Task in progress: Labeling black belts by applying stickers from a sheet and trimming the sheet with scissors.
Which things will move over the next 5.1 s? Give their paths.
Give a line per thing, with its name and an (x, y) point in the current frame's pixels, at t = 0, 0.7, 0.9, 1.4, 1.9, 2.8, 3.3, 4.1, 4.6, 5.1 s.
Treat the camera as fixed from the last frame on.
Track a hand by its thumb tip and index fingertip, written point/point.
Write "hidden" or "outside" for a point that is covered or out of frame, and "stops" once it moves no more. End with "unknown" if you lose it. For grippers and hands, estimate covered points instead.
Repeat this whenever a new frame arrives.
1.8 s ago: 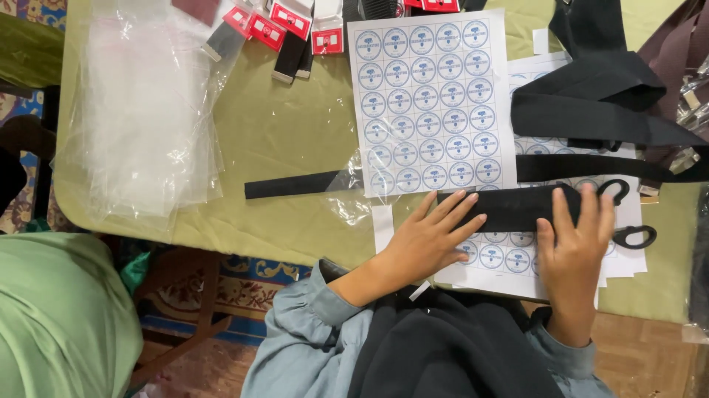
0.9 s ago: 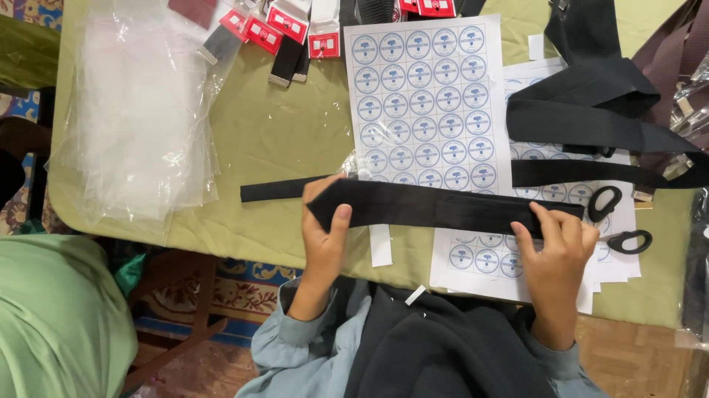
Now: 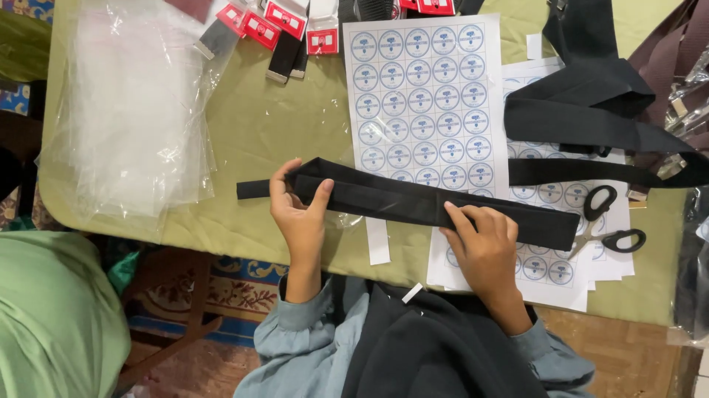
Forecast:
black necktie: (427, 206) (458, 212) (461, 214) (460, 214) (467, 219) (465, 215) (465, 216) (450, 217) (462, 216) (464, 217)
left hand: (331, 180)/(295, 160) (275, 171)/(243, 166) (297, 179)/(268, 160) (342, 193)/(309, 157) (311, 195)/(317, 195) (327, 199)/(328, 200) (314, 207)/(318, 211) (486, 265)/(514, 226) (530, 290)/(535, 230) (521, 269)/(530, 232)
right hand: (446, 226)/(449, 205) (658, 241)/(669, 222) (617, 234)/(653, 219) (559, 244)/(591, 211) (680, 243)/(687, 237) (676, 240)/(681, 223) (673, 239)/(676, 219) (673, 236)/(688, 222) (677, 238)/(691, 223) (689, 274)/(667, 300)

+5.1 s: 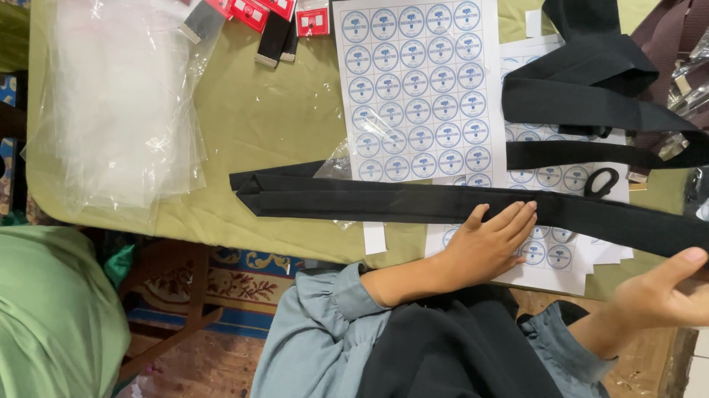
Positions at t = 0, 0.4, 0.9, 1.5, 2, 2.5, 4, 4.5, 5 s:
black necktie: (465, 203) (426, 206) (458, 203) (464, 203) (467, 206) (444, 205) (433, 205) (432, 204) (439, 205)
left hand: (524, 256)/(533, 217) (518, 252)/(494, 185) (501, 229)/(523, 215) (509, 243)/(522, 213) (504, 237)/(517, 215) (477, 228)/(435, 165) (429, 198)/(433, 187) (435, 192)/(422, 186) (429, 202)/(441, 217)
right hand: (696, 258)/(673, 284) (541, 252)/(551, 232) (675, 225)/(687, 224) (564, 216)/(664, 225) (557, 217)/(610, 212) (551, 224)/(529, 204) (532, 213)/(530, 201) (547, 218)/(570, 200) (571, 222)/(592, 223)

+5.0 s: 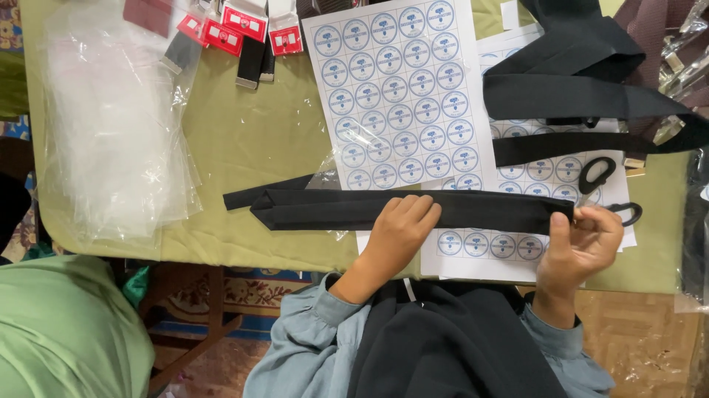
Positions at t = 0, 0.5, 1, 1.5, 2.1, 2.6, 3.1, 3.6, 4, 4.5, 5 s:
black necktie: (427, 207) (433, 205) (446, 203) (448, 201) (448, 200) (476, 219) (443, 218) (431, 218) (429, 216) (430, 227) (456, 185)
sheet of round blue stickers: (398, 98) (398, 98) (398, 98) (398, 98) (398, 98) (446, 107) stops
left hand: (415, 205)/(427, 219) (441, 215)/(452, 212) (446, 215)/(455, 212) (450, 223)/(460, 211) (461, 226)/(474, 205) (458, 230)/(474, 212) (437, 237)/(424, 189) (401, 229)/(402, 204) (388, 228)/(385, 204) (385, 244)/(372, 220) (395, 184)/(405, 201)
right hand: (563, 213)/(584, 213) (499, 227)/(547, 193) (515, 217)/(549, 196) (516, 222)/(541, 204) (475, 216)/(492, 206) (539, 197)/(552, 194) (498, 204)/(502, 194) (487, 226)/(480, 205) (496, 212)/(486, 199) (491, 227)/(497, 199) (548, 203)/(540, 193)

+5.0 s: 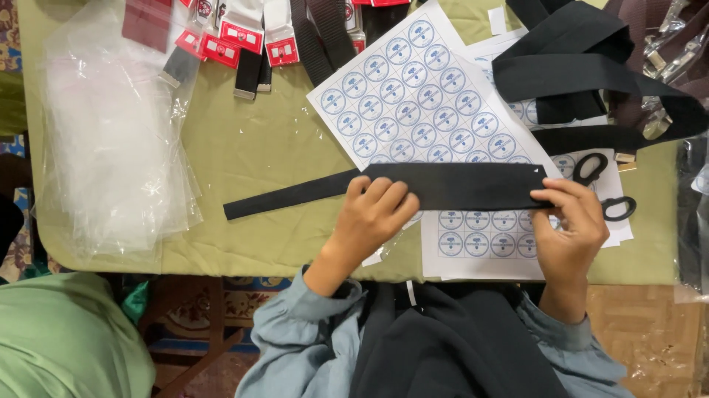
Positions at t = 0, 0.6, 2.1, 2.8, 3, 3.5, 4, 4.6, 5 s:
black necktie: (452, 186) (455, 156) (446, 85) (437, 98) (443, 106) (448, 89) (442, 96) (425, 72) (409, 41)
sheet of round blue stickers: (432, 116) (432, 116) (417, 115) stops
left hand: (393, 187)/(403, 204) (406, 174)/(403, 163) (413, 117)/(417, 89) (399, 109)/(415, 89) (399, 111)/(420, 83) (403, 121)/(418, 69) (431, 72)/(435, 68) (418, 34)/(419, 28) outside
right hand: (543, 200)/(535, 191) (520, 185)/(518, 155) (474, 105)/(490, 61) (478, 137)/(481, 119) (458, 116)/(465, 90) (436, 101)/(446, 65) (429, 120)/(429, 68) (440, 77)/(440, 83) (429, 91)/(433, 82)

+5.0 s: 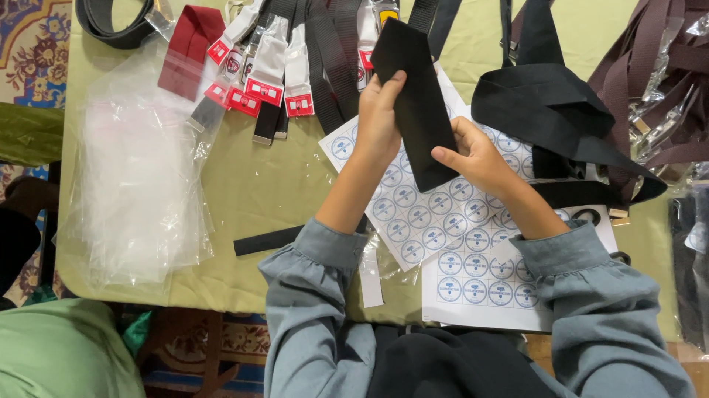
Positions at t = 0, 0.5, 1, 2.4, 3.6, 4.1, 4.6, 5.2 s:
black necktie: (415, 105) (391, 109) (463, 112) (502, 95) (486, 109) (491, 159) (486, 151) (488, 147)
clear plastic sleeve: (382, 251) (382, 251) (382, 251) (444, 144) (342, 44) (341, 46) (341, 49) (342, 52)
left hand: (402, 72)/(408, 60) (367, 71)/(378, 59) (410, 86)/(420, 82) (409, 120)/(405, 133) (397, 85)/(384, 85) (387, 77)/(379, 79) (383, 81)/(377, 78) (397, 86)/(375, 76)
right hand: (432, 149)/(436, 140) (426, 159)/(418, 131) (464, 129)/(460, 95) (517, 96)/(503, 65) (499, 115)/(484, 88) (500, 144)/(474, 150) (493, 134)/(469, 140) (493, 128)/(471, 135)

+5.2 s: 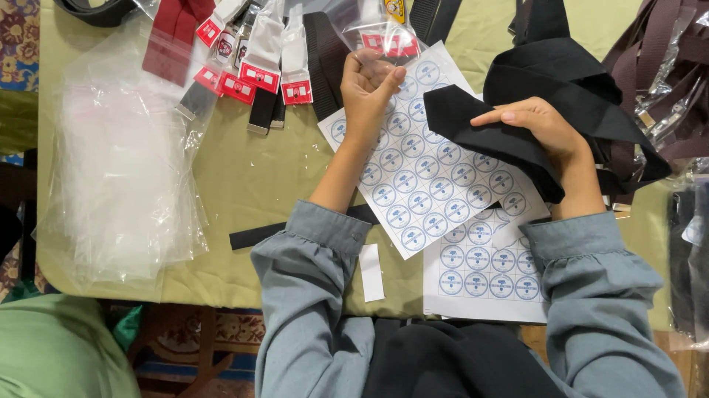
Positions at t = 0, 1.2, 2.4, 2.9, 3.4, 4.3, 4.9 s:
black necktie: (493, 135) (501, 115) (499, 129) (494, 132) (421, 84) (413, 76) (416, 77)
clear plastic sleeve: (366, 28) (355, 25) (365, 37) (376, 53) (356, 43) (377, 52) (378, 54)
left hand: (402, 70)/(378, 58) (395, 65)/(380, 64) (419, 79)/(408, 61) (468, 115)/(455, 90) (391, 67)/(378, 52) (434, 91)/(415, 74) (433, 97)/(416, 75)
right hand: (499, 116)/(475, 123) (510, 96)/(479, 102) (501, 113)/(476, 116) (491, 128)/(477, 121) (489, 147)/(472, 124) (491, 130)/(474, 121) (498, 124)/(481, 116)

